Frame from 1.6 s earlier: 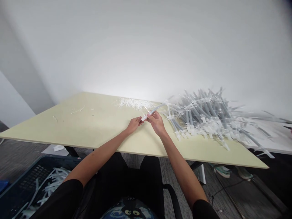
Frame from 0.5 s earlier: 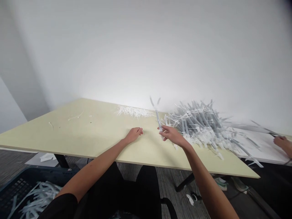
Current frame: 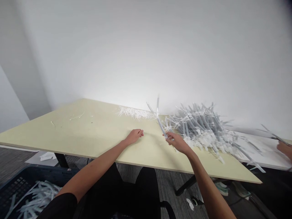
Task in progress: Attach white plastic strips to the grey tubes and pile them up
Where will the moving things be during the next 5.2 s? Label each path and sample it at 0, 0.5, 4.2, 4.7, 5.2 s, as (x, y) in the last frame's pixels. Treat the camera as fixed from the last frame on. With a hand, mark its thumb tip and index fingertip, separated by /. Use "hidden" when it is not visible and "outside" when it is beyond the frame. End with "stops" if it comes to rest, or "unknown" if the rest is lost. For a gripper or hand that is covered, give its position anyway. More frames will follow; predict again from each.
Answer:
grey Y-shaped tube with white connectors: (161, 124) (171, 134) stops
right hand: (167, 139)/(163, 136) (181, 135)/(179, 131) (139, 138)/(142, 145) (137, 137)/(140, 145) (135, 130)/(141, 135)

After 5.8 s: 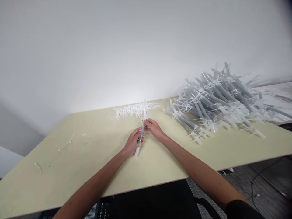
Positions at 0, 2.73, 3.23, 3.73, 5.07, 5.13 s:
right hand: (144, 121)/(144, 123) (134, 136)/(135, 139) (136, 137)/(135, 140) (137, 134)/(135, 137) (151, 112)/(148, 112) (151, 112)/(148, 112)

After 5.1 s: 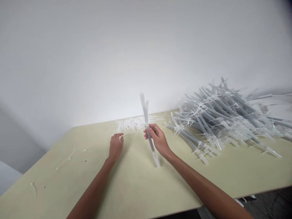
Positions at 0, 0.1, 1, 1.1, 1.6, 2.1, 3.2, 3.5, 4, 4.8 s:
grey Y-shaped tube with white connectors: (148, 132) (149, 133) (152, 145) (152, 146) (149, 149) (149, 147) (150, 147) (151, 148) (155, 148) (156, 149)
white plastic zip tie: hidden hidden (121, 139) (122, 139) (139, 136) (140, 140) (141, 139) (141, 141) (145, 141) (145, 143)
left hand: (123, 136)/(123, 134) (122, 137)/(122, 133) (119, 142)/(120, 142) (120, 142)/(121, 142) (141, 137)/(141, 137) (143, 140)/(143, 141) (141, 141)/(142, 140) (142, 142)/(142, 142) (143, 142)/(143, 142) (145, 143)/(146, 142)
right hand: (150, 128)/(148, 128) (150, 128)/(147, 128) (147, 134)/(149, 136) (147, 135)/(149, 136) (144, 138)/(145, 139) (145, 137)/(145, 140) (145, 138)/(143, 137) (146, 139)/(145, 138) (151, 130)/(147, 137) (147, 139)/(150, 140)

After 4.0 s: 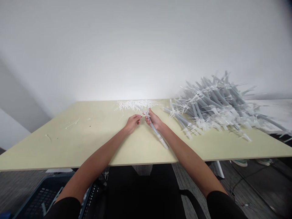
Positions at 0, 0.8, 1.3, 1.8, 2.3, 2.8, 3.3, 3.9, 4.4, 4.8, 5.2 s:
right hand: (149, 108)/(145, 113) (145, 115)/(148, 117) (145, 114)/(149, 115) (143, 116)/(148, 116) (147, 112)/(146, 114) (144, 113)/(145, 112) (145, 112)/(146, 113) (149, 109)/(145, 111) (145, 111)/(142, 114) stops

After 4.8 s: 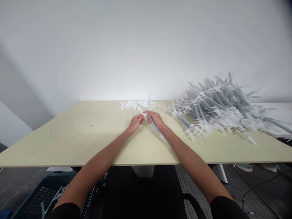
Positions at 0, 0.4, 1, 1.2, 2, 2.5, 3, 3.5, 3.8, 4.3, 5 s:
white plastic zip tie: hidden hidden hidden hidden hidden hidden hidden hidden hidden (136, 119) (139, 113)
left hand: (144, 115)/(144, 120) (144, 117)/(144, 122) (144, 114)/(145, 117) (144, 114)/(144, 118) (143, 114)/(145, 120) (143, 116)/(143, 124) (137, 114)/(137, 115) (129, 118)/(130, 117) (127, 120)/(130, 119) (134, 118)/(134, 120) (137, 112)/(137, 114)

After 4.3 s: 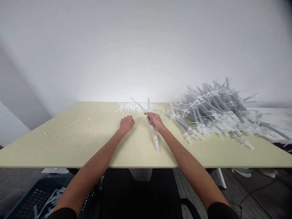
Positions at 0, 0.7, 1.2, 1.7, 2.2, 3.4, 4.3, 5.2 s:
white plastic zip tie: (135, 121) (138, 116) (141, 118) (141, 120) stops
left hand: (133, 120)/(132, 122) (135, 115)/(136, 116) (137, 117)/(138, 119) (139, 119)/(140, 121) (142, 119)/(142, 120) (141, 118)/(142, 121) stops
right hand: (147, 113)/(145, 114) (147, 113)/(142, 115) (147, 112)/(140, 118) (144, 113)/(143, 118) (143, 115)/(145, 119) (142, 117)/(144, 115) (146, 113)/(146, 115) (146, 113)/(143, 115)

